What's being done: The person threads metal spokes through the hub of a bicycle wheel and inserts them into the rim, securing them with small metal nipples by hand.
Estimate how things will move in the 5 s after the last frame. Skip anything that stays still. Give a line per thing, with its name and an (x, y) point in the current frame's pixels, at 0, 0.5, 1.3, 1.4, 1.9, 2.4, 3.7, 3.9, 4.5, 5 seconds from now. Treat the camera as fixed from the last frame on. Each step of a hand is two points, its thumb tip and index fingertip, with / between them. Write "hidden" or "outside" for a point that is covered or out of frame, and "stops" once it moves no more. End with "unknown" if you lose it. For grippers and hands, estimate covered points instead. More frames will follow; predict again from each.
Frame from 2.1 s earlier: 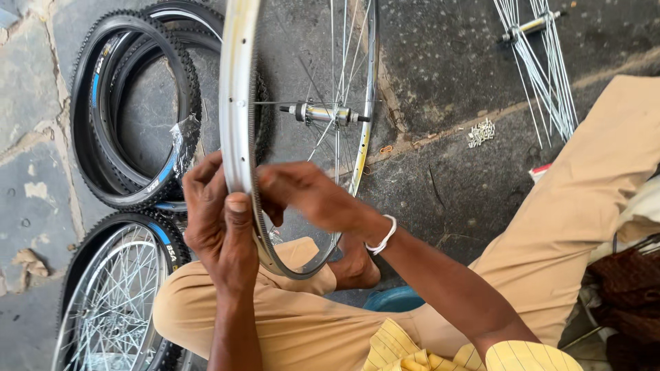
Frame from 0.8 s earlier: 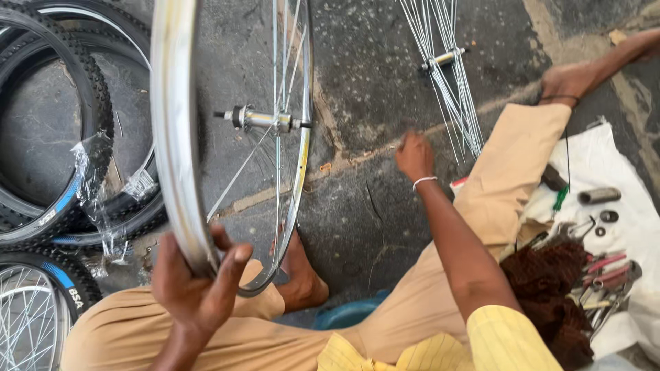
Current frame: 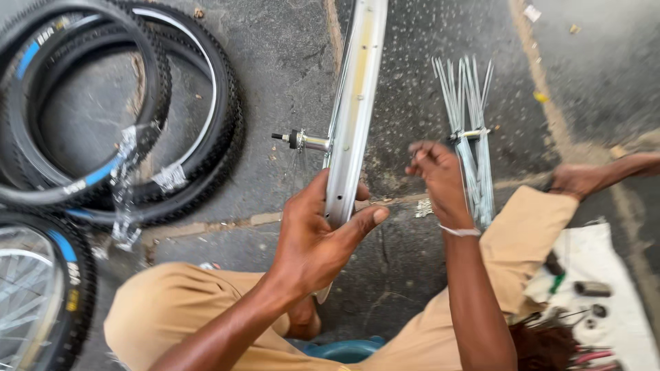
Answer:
silver bicycle wheel with hub and spokes: (345, 134) (328, 148) (307, 139) (307, 154) (322, 149) (323, 146) (360, 150) (351, 148) (347, 148) (345, 147)
left hand: (382, 212)/(362, 195) (377, 202)/(366, 176) (291, 205)/(283, 172) (270, 212)/(265, 181) (245, 226)/(230, 194) (239, 230)/(222, 195) (366, 212)/(342, 169) (355, 199)/(330, 164) (366, 222)/(349, 170) (370, 216)/(341, 173)
right hand: (419, 159)/(413, 158) (354, 202)/(343, 172) (312, 202)/(293, 182) (293, 220)/(270, 192) (266, 231)/(243, 206) (264, 229)/(242, 207) (353, 183)/(345, 171) (353, 187)/(348, 171) (361, 183)/(365, 158) (439, 211)/(445, 208)

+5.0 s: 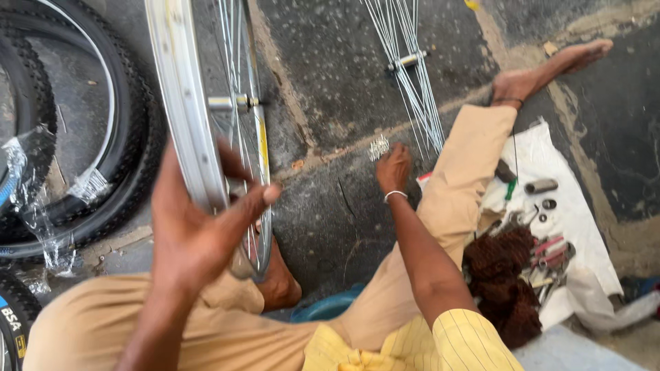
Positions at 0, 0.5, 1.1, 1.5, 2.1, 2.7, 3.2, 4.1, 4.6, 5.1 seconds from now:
silver bicycle wheel with hub and spokes: (214, 113) (186, 94) (202, 105) (169, 133) (174, 128) (199, 108) (199, 129) (214, 114) (210, 124) (220, 106)
small metal spoke nipple: hidden hidden (276, 116) (205, 177) (215, 173) hidden hidden hidden hidden hidden
left hand: (271, 184)/(223, 145) (254, 185)/(213, 156) (268, 178)/(238, 157) (269, 189)/(238, 148) (276, 192)/(241, 152) (252, 187)/(242, 164) (154, 214)/(150, 173) (148, 218)/(138, 178) (145, 212)/(126, 173) (235, 178)/(196, 157)
right hand: (386, 152)/(391, 147) (374, 138)/(382, 133) (289, 115)/(279, 110) (221, 172)/(170, 131) (228, 176)/(188, 129) (231, 155)/(221, 112) (200, 212)/(156, 182) (168, 211)/(141, 212) (183, 183)/(148, 189) (399, 161)/(404, 156)

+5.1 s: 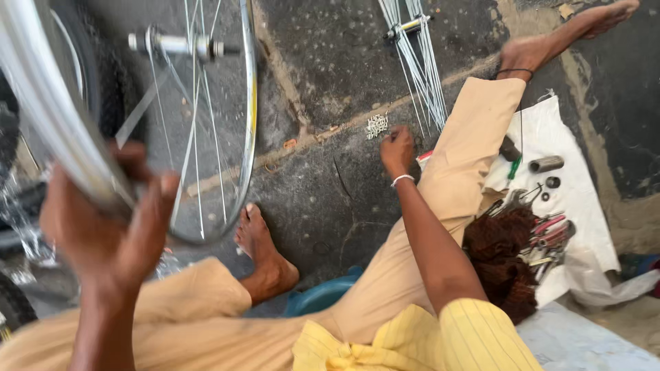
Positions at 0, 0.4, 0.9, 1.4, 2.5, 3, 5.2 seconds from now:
silver bicycle wheel with hub and spokes: (139, 82) (142, 87) (140, 62) (143, 92) (146, 112) (178, 93) (149, 12)
left hand: (169, 176)/(119, 149) (173, 139)/(142, 128) (228, 134)/(201, 116) (241, 147)/(222, 123) (124, 226)/(104, 178) (99, 240)/(84, 196) outside
right hand: (385, 133)/(391, 128) (382, 132)/(388, 129) (376, 124)/(381, 125) (203, 158)/(180, 136) (178, 206)/(135, 183) (132, 237)/(87, 198) (361, 156)/(360, 153)

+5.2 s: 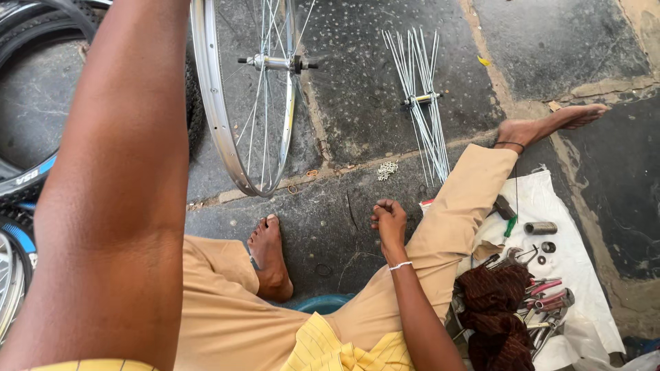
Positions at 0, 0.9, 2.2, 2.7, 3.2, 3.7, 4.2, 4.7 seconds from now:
silver bicycle wheel with hub and spokes: (253, 67) (239, 97) (244, 85) (237, 83) (234, 84) (242, 90) (238, 77) (238, 73)
left hand: (243, 16)/outside (238, 90)/outside (229, 80)/(205, 20) (257, 54)/(223, 17) (251, 54)/(215, 18) (245, 49)/(229, 34) (213, 30)/(191, 37) (254, 82)/(221, 50)
right hand: (378, 208)/(378, 205) (295, 48)/(297, 60) (327, 81)/(308, 75) (283, 155)/(279, 137) (294, 131)/(300, 139) (293, 113)/(284, 105) (272, 89)/(274, 95) (275, 82)/(276, 88)

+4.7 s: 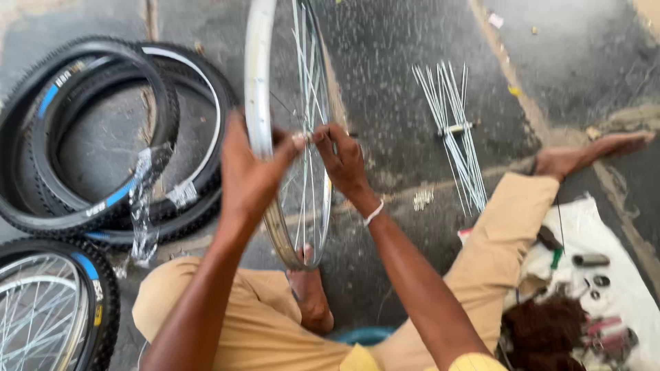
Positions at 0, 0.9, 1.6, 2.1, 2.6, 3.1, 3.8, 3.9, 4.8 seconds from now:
silver bicycle wheel with hub and spokes: (291, 132) (296, 159) (301, 146) (298, 153) (291, 157) (290, 161) (311, 157) (313, 155) (318, 147)
left hand: (305, 140)/(276, 112) (321, 166)/(291, 133) (331, 170)/(306, 144) (339, 171)/(315, 137) (348, 179)/(319, 146) (273, 142)/(278, 137) (266, 149)/(267, 129) (264, 148)/(266, 130) (310, 198)/(285, 158)
right hand: (318, 133)/(317, 137) (431, 231)/(442, 228) (418, 220)/(428, 219) (332, 122)/(328, 116) (305, 141)/(292, 108) (304, 144)/(285, 155) (293, 142)/(274, 160) (292, 146)/(271, 160) (329, 119)/(317, 104)

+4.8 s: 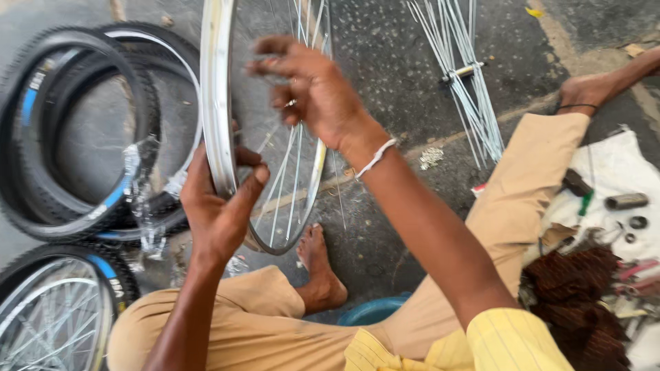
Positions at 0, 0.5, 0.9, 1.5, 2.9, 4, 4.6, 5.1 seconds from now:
silver bicycle wheel with hub and spokes: (268, 103) (252, 102) (246, 119) (272, 102) (254, 108) (290, 93) (287, 96) (268, 101)
left hand: (268, 168)/(232, 124) (287, 113)/(257, 83) (280, 153)/(249, 128) (313, 133)/(287, 101) (271, 122)/(262, 93) (224, 135)/(221, 114) (226, 137)/(222, 113) (215, 77)/(211, 64)
right hand: (273, 65)/(259, 47) (439, 157)/(442, 153) (436, 156)/(441, 154) (417, 144)/(414, 146) (292, 54)/(301, 50) (258, 144)/(245, 135) (250, 135)/(232, 145) (322, 106)/(324, 92)

